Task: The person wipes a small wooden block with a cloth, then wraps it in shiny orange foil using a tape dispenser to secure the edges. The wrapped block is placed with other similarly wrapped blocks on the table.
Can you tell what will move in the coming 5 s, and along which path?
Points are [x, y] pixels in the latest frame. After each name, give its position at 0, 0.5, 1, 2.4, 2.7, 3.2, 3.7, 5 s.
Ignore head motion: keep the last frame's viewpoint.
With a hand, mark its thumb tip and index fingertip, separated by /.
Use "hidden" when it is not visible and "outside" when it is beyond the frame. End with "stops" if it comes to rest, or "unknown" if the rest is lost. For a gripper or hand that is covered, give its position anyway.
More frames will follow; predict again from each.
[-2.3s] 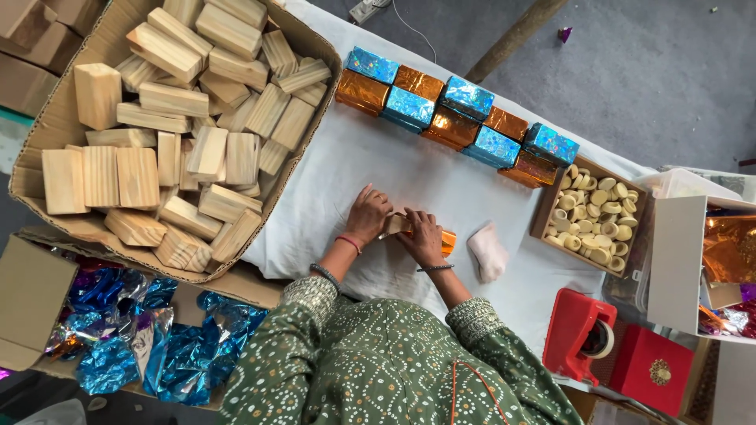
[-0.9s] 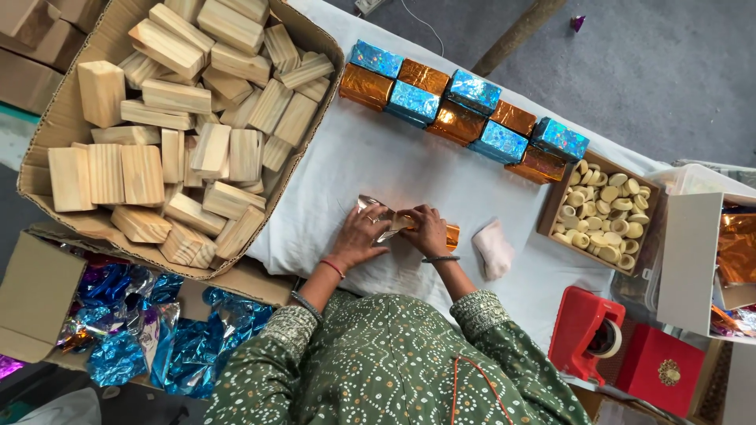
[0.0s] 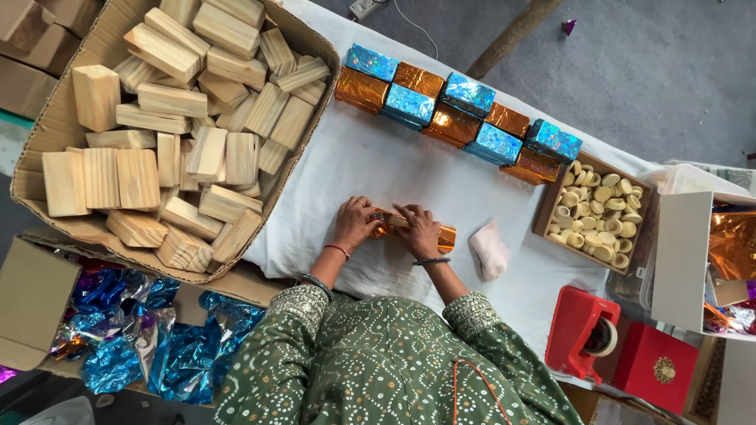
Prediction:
left hand: [380, 223]/[374, 217] [383, 217]/[378, 212] [368, 229]/[358, 189] [365, 216]/[356, 216] [360, 217]/[357, 207] [383, 228]/[371, 218] [370, 215]/[366, 209] [392, 209]/[393, 210]

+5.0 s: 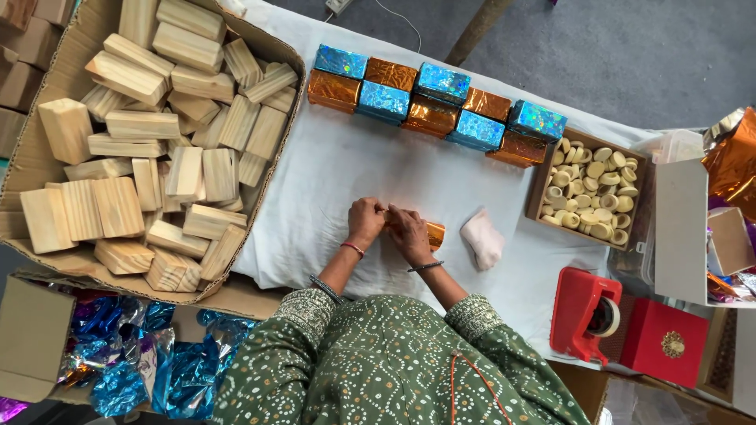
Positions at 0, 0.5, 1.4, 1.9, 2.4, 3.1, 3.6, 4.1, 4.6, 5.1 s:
left hand: [380, 209]/[382, 209] [392, 209]/[388, 211] [356, 206]/[361, 201] [382, 216]/[384, 198] [382, 223]/[389, 208] [372, 213]/[377, 197] [390, 243]/[390, 209] [374, 224]/[374, 198] [394, 240]/[395, 208] [393, 246]/[394, 207]
right hand: [388, 230]/[391, 202] [393, 228]/[393, 201] [396, 215]/[400, 210] [398, 216]/[400, 210] [397, 216]/[399, 208] [394, 222]/[395, 212] [396, 222]/[396, 205] [395, 219]/[398, 212] [395, 228]/[394, 210] [404, 237]/[401, 218]

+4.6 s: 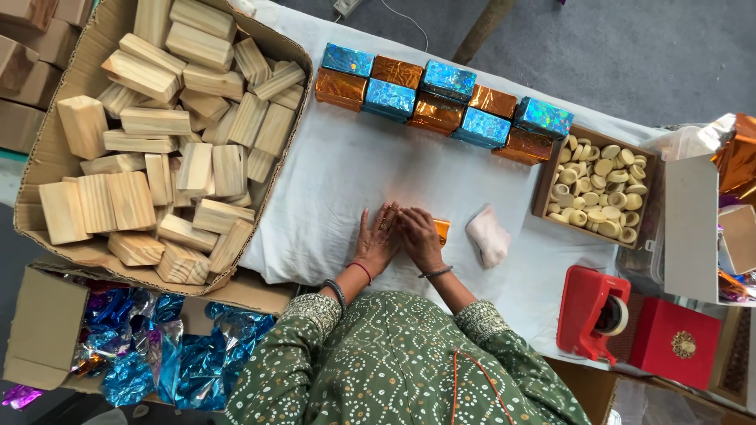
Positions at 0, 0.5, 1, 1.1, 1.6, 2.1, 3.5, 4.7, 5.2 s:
wooden block in orange foil: [416, 226] [416, 224] [413, 223] [415, 225] [412, 221] [408, 221] [397, 220] [390, 217] [395, 223]
left hand: [401, 241]/[401, 209] [399, 247]/[400, 207] [398, 244]/[397, 206] [395, 235]/[399, 207] [392, 223]/[394, 201] [389, 223]/[387, 202] [382, 222]/[379, 203] stops
right hand: [400, 228]/[400, 211] [410, 237]/[407, 218] [455, 268]/[458, 257] [468, 278]/[470, 268] [601, 354]/[605, 353] [588, 351]/[587, 352] [501, 308]/[502, 311] [390, 217]/[406, 221] [439, 229]/[447, 221]

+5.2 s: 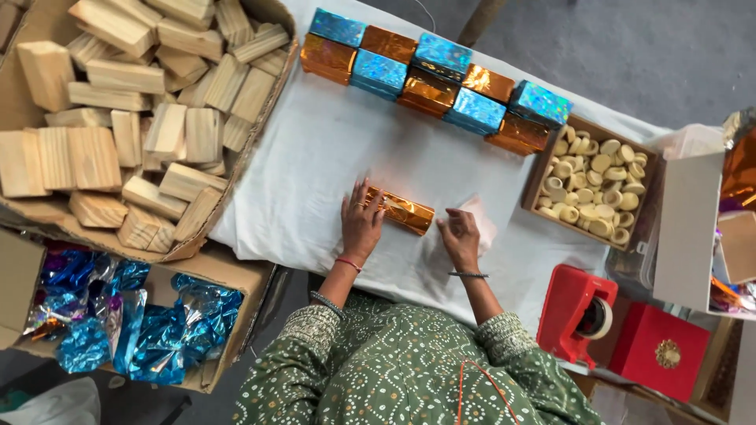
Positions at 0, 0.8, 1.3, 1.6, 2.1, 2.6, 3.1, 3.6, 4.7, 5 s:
left hand: [384, 211]/[382, 189] [404, 221]/[414, 204] stops
right hand: [442, 218]/[450, 210] [416, 220]/[419, 213] [429, 225]/[424, 214] [413, 216]/[424, 204] [415, 237]/[426, 229] [417, 222]/[422, 219] [422, 224]/[431, 209] [409, 218]/[423, 206] [416, 212]/[419, 214] [409, 218]/[420, 209]

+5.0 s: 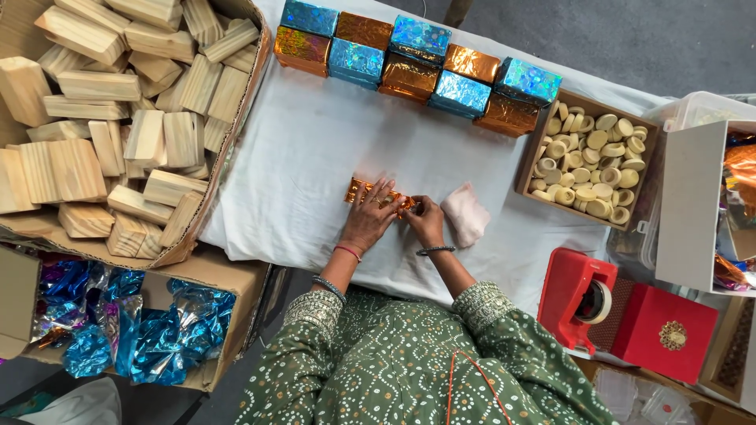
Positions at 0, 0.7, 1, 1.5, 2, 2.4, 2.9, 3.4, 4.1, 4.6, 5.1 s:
left hand: [396, 217]/[404, 198] [395, 218]/[399, 192] [397, 217]/[400, 195] [390, 218]/[391, 185] [398, 210]/[390, 197] [394, 200]/[390, 197] [392, 198]/[388, 196] [392, 197]/[388, 195] [384, 211]/[374, 183] [387, 213]/[384, 192] [393, 228]/[394, 200]
right hand: [400, 209]/[411, 200] [405, 206]/[409, 205] [404, 204]/[406, 204] [403, 199]/[401, 198] [410, 201]/[400, 197] [408, 200]/[401, 199] [398, 197]/[399, 188] [394, 205]/[396, 193] [391, 202]/[392, 197] [391, 197]/[395, 197] [391, 195]/[391, 193]

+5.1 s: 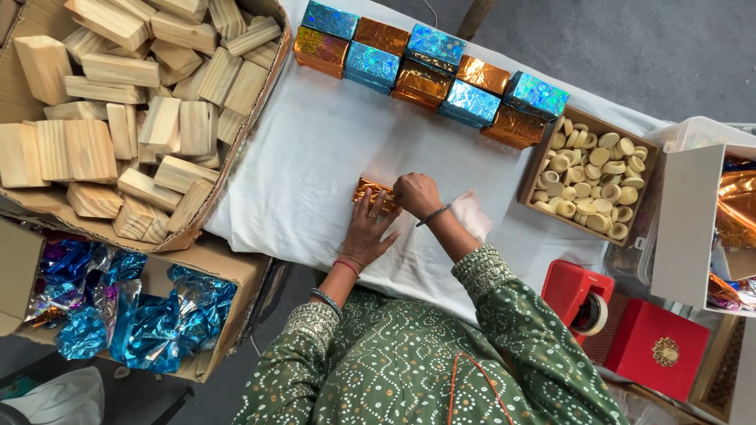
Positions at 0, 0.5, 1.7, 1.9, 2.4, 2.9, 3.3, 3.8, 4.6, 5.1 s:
left hand: [400, 231]/[403, 204] [397, 224]/[402, 203] [392, 224]/[404, 205] stops
right hand: [399, 199]/[399, 197] [409, 182]/[409, 183] [569, 350]/[569, 352] [570, 353]/[573, 355] [563, 367]/[561, 369] [550, 374]/[548, 375] [471, 267]/[474, 268] [401, 199]/[403, 201] [401, 197]/[404, 195] [404, 197]/[411, 194]

